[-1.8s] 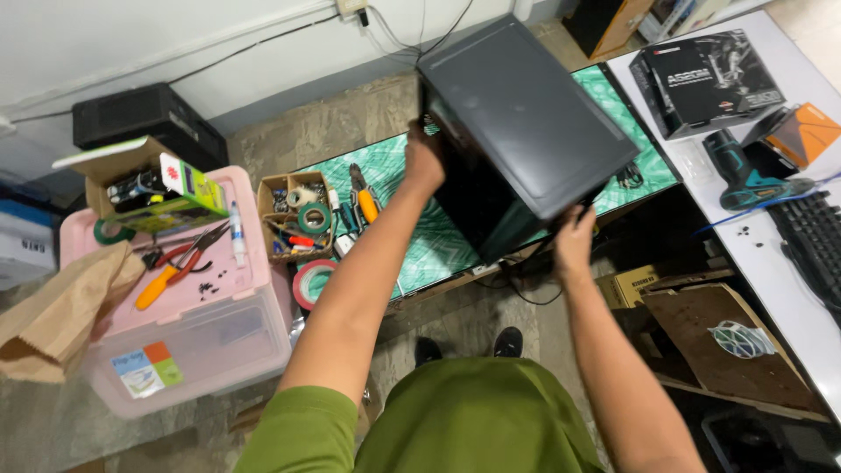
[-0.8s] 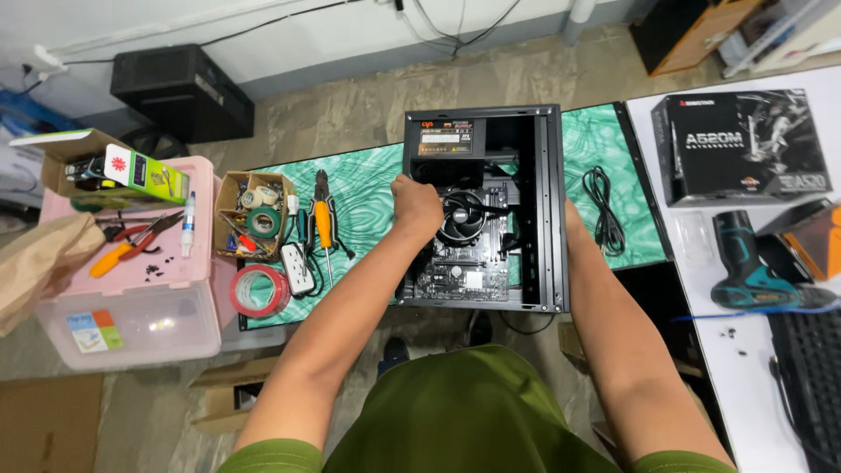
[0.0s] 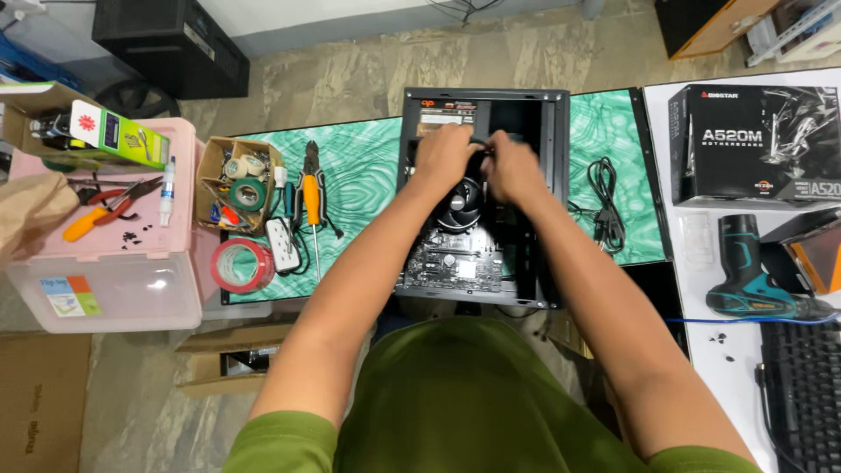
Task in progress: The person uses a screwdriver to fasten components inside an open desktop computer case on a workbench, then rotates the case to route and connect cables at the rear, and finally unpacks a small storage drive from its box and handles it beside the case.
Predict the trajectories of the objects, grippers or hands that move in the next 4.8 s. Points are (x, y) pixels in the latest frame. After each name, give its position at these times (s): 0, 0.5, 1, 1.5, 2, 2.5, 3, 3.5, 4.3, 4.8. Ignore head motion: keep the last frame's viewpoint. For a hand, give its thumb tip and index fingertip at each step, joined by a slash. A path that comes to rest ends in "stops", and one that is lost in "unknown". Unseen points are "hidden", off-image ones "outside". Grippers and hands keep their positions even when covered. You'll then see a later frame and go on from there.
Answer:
black power supply cable with connector: (480, 147) (504, 144) (481, 175) (478, 169) (469, 176) (472, 174) (469, 177) (463, 176) (496, 191) (485, 182)
left hand: (481, 147)/(470, 142) (485, 188)/(461, 164) (499, 213)/(485, 179) (510, 214)/(500, 181) (521, 220)/(508, 194) (526, 230)/(512, 194) (527, 240)/(514, 204) (520, 243)/(512, 215) (430, 219)/(413, 181) (419, 200)/(399, 168)
right hand: (486, 164)/(490, 146) (506, 144)/(508, 144) (469, 174)/(478, 169) (464, 166)/(472, 165) (462, 176)/(466, 178) (465, 171)/(470, 177) (463, 176)/(467, 181) (453, 173)/(458, 181) (448, 182)/(452, 188) (429, 164)/(432, 169)

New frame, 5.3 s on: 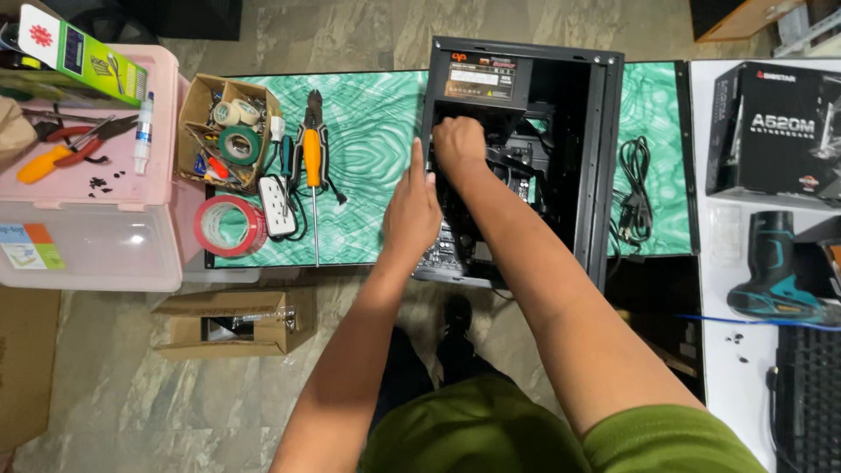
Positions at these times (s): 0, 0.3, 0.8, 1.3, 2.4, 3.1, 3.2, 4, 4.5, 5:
black power supply cable with connector: (506, 159) (506, 158) (504, 156) (492, 161) (514, 165) (518, 152) (521, 153) (527, 142) (524, 136) (514, 148)
left hand: (434, 177)/(413, 137) (434, 175)/(413, 135) (430, 174)/(409, 134) (421, 173)/(404, 136) (428, 161)/(410, 141) (455, 135)/(443, 122) (454, 138)/(445, 122) (444, 154)/(429, 125) stops
right hand: (442, 134)/(444, 136) (445, 136)/(444, 138) (437, 144)/(440, 136) (433, 151)/(436, 148) (582, 135)/(592, 116) (523, 168)/(522, 124) (520, 165)/(524, 137) (543, 135)/(539, 127) (529, 134)/(531, 120) (507, 144)/(517, 133)

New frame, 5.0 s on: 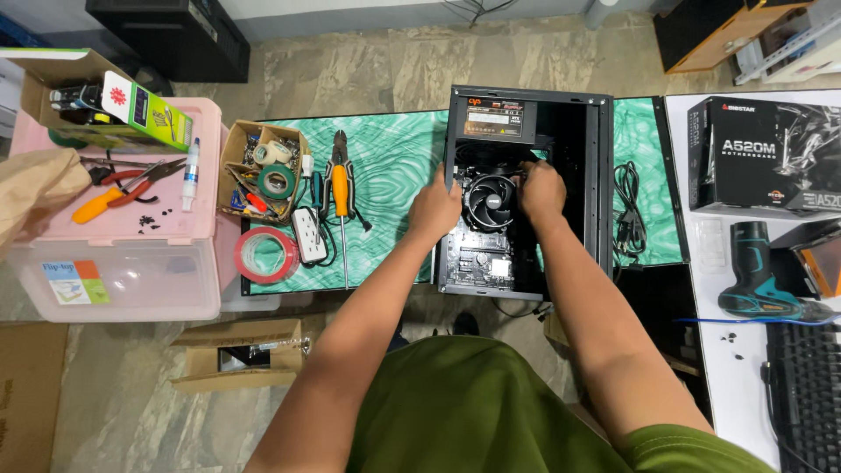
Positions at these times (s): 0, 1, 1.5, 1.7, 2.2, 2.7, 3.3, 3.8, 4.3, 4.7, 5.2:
black power supply cable with connector: (518, 176) (507, 172) (504, 170) (503, 170) (502, 168) (502, 170) (524, 171) (520, 174) (524, 174) stops
left hand: (454, 183)/(441, 163) (501, 208)/(487, 175) (497, 206)/(494, 167) (495, 203)/(485, 177) (499, 209)/(478, 166) (496, 201)/(487, 168) (496, 205)/(494, 161) (505, 204)/(498, 165) (503, 200)/(496, 166) (504, 189)/(502, 161) (457, 186)/(437, 156)
right hand: (511, 172)/(518, 163) (509, 162)/(514, 164) (508, 164)/(513, 166) (507, 164)/(513, 169) (504, 164)/(512, 171) (509, 165)/(510, 163) (540, 165)/(537, 164) (530, 173)/(531, 175) (534, 196)/(529, 169) (529, 192)/(530, 176) (537, 171)/(536, 167)

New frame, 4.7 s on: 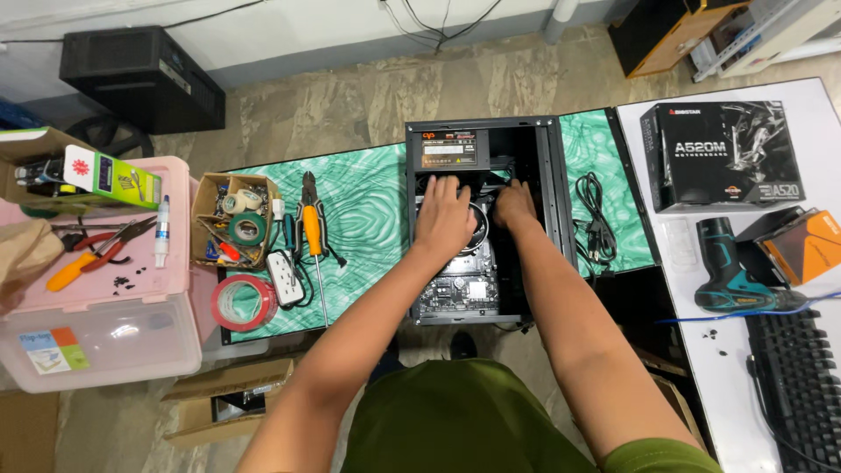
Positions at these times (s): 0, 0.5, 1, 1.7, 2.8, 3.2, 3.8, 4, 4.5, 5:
black desktop computer case: (488, 217) (488, 217) (488, 217) (501, 223) (504, 197) (439, 198) (407, 173) (402, 196) (419, 220) (419, 220)
black power supply cable with connector: (489, 185) (494, 188) (492, 192) (502, 197) hidden hidden hidden hidden hidden hidden
bundle of black case cables: hidden hidden hidden hidden hidden hidden (433, 251) (435, 247) (425, 281) (410, 270)
left hand: (471, 211)/(466, 185) (425, 213)/(402, 186) (424, 212)/(403, 184) (439, 207)/(430, 197) (421, 158)/(432, 118) (397, 116)/(407, 101) (394, 137)/(364, 85) (419, 171)/(370, 113) (416, 287)/(397, 276) (419, 297)/(420, 281)
right hand: (499, 210)/(499, 194) (503, 189)/(503, 185) (496, 208)/(499, 191) (588, 170)/(545, 195) (610, 242)/(597, 221) (454, 284)/(508, 286) (435, 296)/(445, 277) (436, 263)/(489, 246) (431, 284)/(421, 306) (434, 327)/(437, 300)

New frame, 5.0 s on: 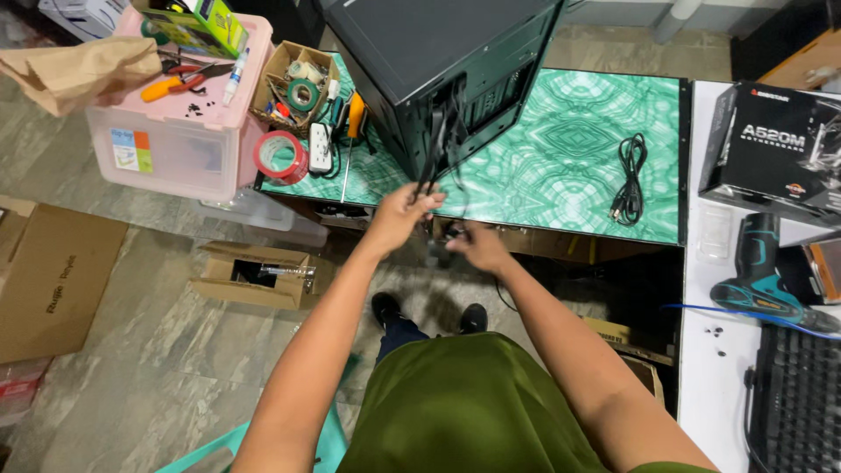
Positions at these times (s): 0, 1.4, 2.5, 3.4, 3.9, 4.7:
bundle of black case cables: (434, 177) (432, 167) (444, 156) (442, 166) (448, 166) (436, 180)
left hand: (433, 195)/(439, 186) (432, 207)/(436, 204) (439, 176)/(431, 176) (444, 218)/(439, 221) (460, 200)/(456, 206) (445, 234)/(438, 229)
right hand: (440, 243)/(452, 224) (510, 181)/(504, 188) (457, 187)/(461, 193) (460, 206)/(471, 214) (457, 219)/(473, 225) (458, 205)/(462, 200)

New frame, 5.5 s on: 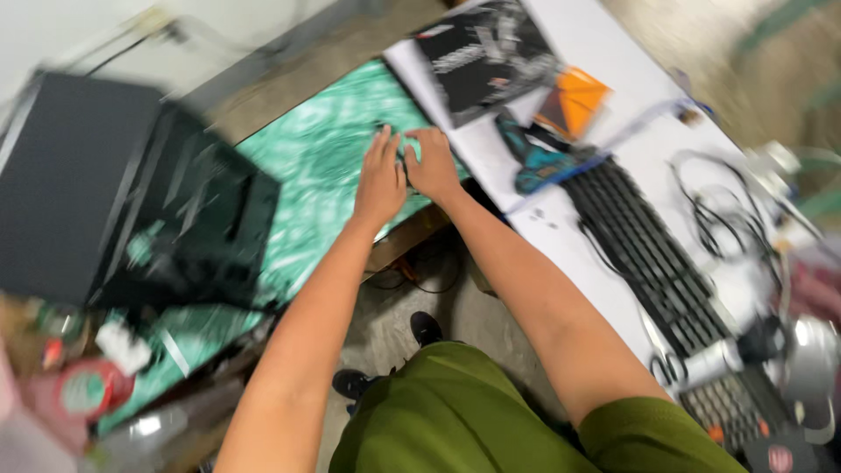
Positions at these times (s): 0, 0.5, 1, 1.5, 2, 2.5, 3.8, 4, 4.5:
orange and maroon SSD box: (570, 104) (570, 104) (570, 106) (566, 106) (449, 106) (349, 138) (291, 216) stops
left hand: (400, 164)/(399, 134) (541, 168)/(564, 135) (501, 183)/(519, 150) (453, 190)/(459, 165) (452, 166)/(414, 98) (367, 176)/(314, 126) (318, 240)/(265, 188) stops
right hand: (403, 143)/(405, 126) (559, 149)/(567, 133) (533, 133)/(565, 87) (542, 138)/(550, 118) (464, 97)/(469, 93) (373, 116)/(367, 119) (315, 199)/(309, 180) (320, 202)/(317, 185) (320, 201)/(316, 187)

